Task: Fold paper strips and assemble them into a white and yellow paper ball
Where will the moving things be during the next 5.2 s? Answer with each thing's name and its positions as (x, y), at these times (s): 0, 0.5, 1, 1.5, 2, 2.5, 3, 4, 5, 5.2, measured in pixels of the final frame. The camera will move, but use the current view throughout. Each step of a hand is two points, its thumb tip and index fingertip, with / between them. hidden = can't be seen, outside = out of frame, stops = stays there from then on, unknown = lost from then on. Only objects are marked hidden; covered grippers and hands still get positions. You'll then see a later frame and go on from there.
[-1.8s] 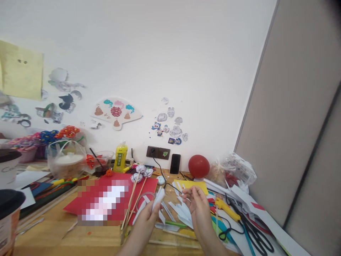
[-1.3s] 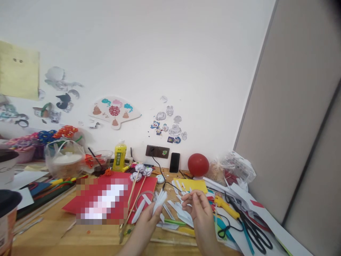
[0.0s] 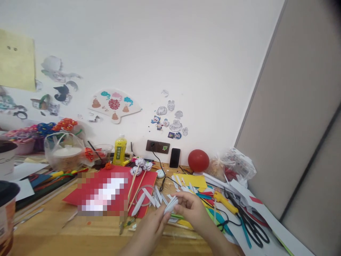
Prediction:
bundle of folded white paper strips: (169, 206) (168, 205) (169, 205) (167, 204) (161, 196) (163, 199) (159, 199) (174, 223) (167, 204) (166, 202)
thin tie wire: hidden hidden hidden hidden (163, 201) (164, 204) (161, 204) (170, 204) (167, 208) (165, 207)
left hand: (171, 212)/(175, 212) (170, 211)/(174, 210) (172, 211)/(177, 210) (169, 208)/(168, 219) (163, 197)/(160, 206) (163, 198)/(157, 210) (159, 193)/(155, 206) (171, 220)/(167, 234) (168, 203)/(162, 217) (166, 199)/(161, 212)
right hand: (174, 207)/(171, 196) (175, 203)/(176, 204) (174, 203)/(173, 195) (175, 198)/(174, 195) (169, 199)/(165, 204) (168, 204)/(168, 217) (167, 207)/(165, 218) (172, 207)/(167, 209) (166, 209)/(173, 212) (165, 207)/(169, 205)

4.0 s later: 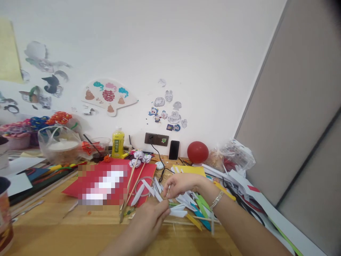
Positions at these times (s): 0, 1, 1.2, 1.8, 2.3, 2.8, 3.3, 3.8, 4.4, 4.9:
bundle of folded white paper strips: (172, 212) (165, 195) (163, 193) (161, 195) (162, 202) (165, 202) (165, 203) (165, 203) (161, 197) (165, 198)
left hand: (169, 210)/(165, 222) (165, 194)/(160, 207) (163, 191)/(158, 203) (162, 189)/(159, 201) (162, 197)/(160, 208) (167, 197)/(168, 207) (167, 196)/(168, 210) (167, 196)/(163, 209) (163, 193)/(162, 204) (168, 196)/(160, 205)
right hand: (170, 198)/(165, 200) (163, 199)/(171, 202) (163, 198)/(166, 195) (160, 201)/(164, 197) (168, 195)/(161, 195) (166, 194)/(166, 197) (168, 192)/(168, 198) (170, 191)/(168, 193) (162, 196)/(161, 198) (167, 197)/(166, 198)

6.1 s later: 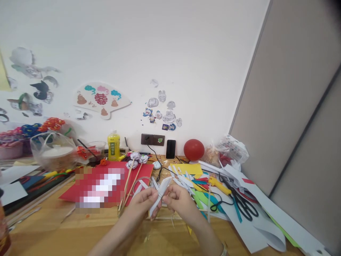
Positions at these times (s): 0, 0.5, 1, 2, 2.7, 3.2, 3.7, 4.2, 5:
bundle of folded white paper strips: (160, 196) (161, 192) (160, 191) (158, 194) (164, 195) (171, 211) (159, 200) (162, 193) (162, 203)
thin tie wire: hidden hidden hidden hidden (167, 207) (171, 215) (170, 214) (168, 212) (163, 203)
left hand: (161, 192)/(159, 203) (161, 191)/(157, 201) (161, 191)/(158, 201) (160, 202)/(162, 206) (164, 195)/(161, 207) (169, 214)/(167, 226) (160, 198)/(163, 206) (163, 194)/(159, 204) (164, 198)/(163, 205)
right hand: (162, 197)/(164, 197) (160, 197)/(163, 202) (162, 198)/(161, 207) (164, 194)/(163, 202) (167, 204)/(169, 212) (173, 209)/(176, 207) (164, 197)/(161, 204) (165, 198)/(167, 205) (164, 205)/(161, 206)

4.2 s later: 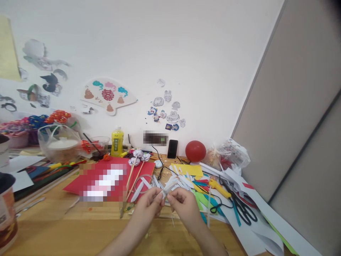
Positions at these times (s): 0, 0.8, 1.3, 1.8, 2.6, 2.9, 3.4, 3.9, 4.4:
bundle of folded white paper strips: (165, 191) (164, 201) (165, 196) (167, 194) (166, 200) (166, 202) (165, 203) (169, 207) (167, 206)
thin tie wire: (170, 210) (166, 201) hidden hidden hidden hidden hidden hidden hidden
left hand: (167, 192)/(162, 202) (166, 196)/(165, 203) (163, 200)/(161, 195) (160, 195)/(165, 190) (167, 198)/(168, 198) (168, 201)/(170, 202) (167, 198)/(163, 208) (171, 205)/(169, 206) (165, 194)/(164, 210)
right hand: (168, 196)/(169, 203) (167, 203)/(163, 203) (182, 191)/(184, 175) (175, 196)/(171, 191) (166, 201)/(168, 200) (169, 199)/(168, 200) (165, 204)/(164, 203) (169, 201)/(173, 201) (165, 205)/(166, 206)

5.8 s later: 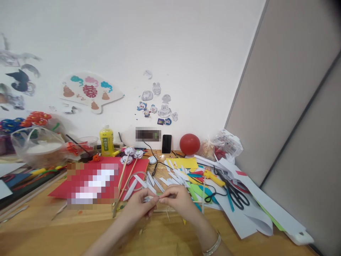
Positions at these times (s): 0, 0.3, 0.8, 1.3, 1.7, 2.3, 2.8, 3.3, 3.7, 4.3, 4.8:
bundle of folded white paper strips: (156, 199) (159, 202) (163, 207) (161, 205) (162, 197) (160, 199) (160, 198) (161, 194) (162, 187) (160, 188) (161, 193)
left hand: (161, 196)/(156, 202) (164, 198)/(158, 201) (162, 208)/(161, 208) (161, 207)/(159, 209) (159, 200)/(159, 200) (158, 200)/(161, 201) (157, 200)/(161, 201) (158, 198)/(159, 205) (159, 197)/(162, 188) (161, 199)/(165, 188) (156, 200)/(164, 193)
right hand: (158, 201)/(158, 200) (162, 200)/(163, 200) (164, 210)/(165, 202) (162, 205)/(164, 204) (164, 202)/(161, 196) (161, 201)/(157, 195) (160, 201)/(158, 196) (160, 197)/(160, 192) (167, 187)/(170, 173) (165, 191)/(164, 189) (164, 195)/(164, 201)

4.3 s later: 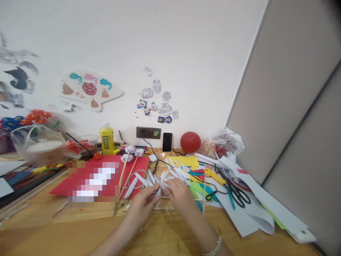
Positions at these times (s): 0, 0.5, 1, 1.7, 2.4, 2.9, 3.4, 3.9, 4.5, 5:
bundle of folded white paper strips: (161, 186) (161, 191) (162, 193) (161, 196) (158, 197) (159, 199) (159, 199) (159, 193) stops
left hand: (162, 197)/(165, 186) (157, 198)/(165, 191) (160, 198)/(167, 194) (157, 200)/(166, 187) (155, 201)/(158, 202) (156, 202)/(158, 207) unknown
right hand: (166, 189)/(165, 188) (165, 194)/(165, 199) (158, 204)/(165, 195) (167, 194)/(163, 197) (161, 197)/(161, 199) (163, 198)/(163, 202) (161, 199)/(163, 202) (163, 191)/(161, 185) stops

